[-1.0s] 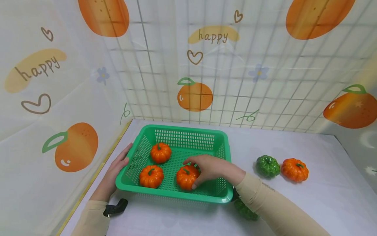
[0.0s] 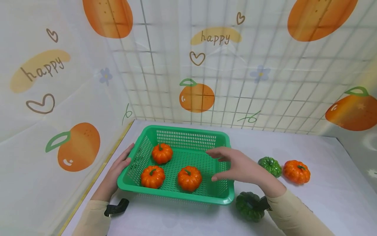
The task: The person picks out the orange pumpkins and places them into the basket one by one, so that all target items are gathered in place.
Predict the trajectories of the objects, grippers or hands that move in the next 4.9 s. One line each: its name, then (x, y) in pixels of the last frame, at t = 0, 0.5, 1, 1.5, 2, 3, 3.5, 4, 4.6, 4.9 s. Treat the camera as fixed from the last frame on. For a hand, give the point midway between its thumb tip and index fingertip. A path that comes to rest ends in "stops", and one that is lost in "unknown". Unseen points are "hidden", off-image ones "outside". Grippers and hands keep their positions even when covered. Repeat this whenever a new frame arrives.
right hand: (208, 165) (243, 165) (268, 160) (291, 162) (304, 163) (303, 168) (300, 170) (299, 169) (301, 169) (304, 166)

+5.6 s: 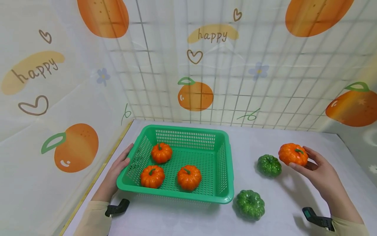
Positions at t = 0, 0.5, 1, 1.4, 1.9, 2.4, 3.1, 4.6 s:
small orange pumpkin: (293, 155) (273, 145) (253, 139) (242, 139) (226, 139) (210, 143) (197, 148) (193, 155)
right hand: (295, 154) (276, 144) (255, 136) (242, 136) (225, 138) (208, 143) (195, 147) (193, 154)

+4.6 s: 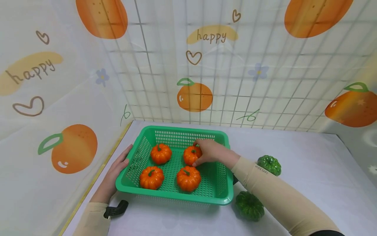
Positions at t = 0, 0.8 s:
right hand: (192, 154) (194, 145)

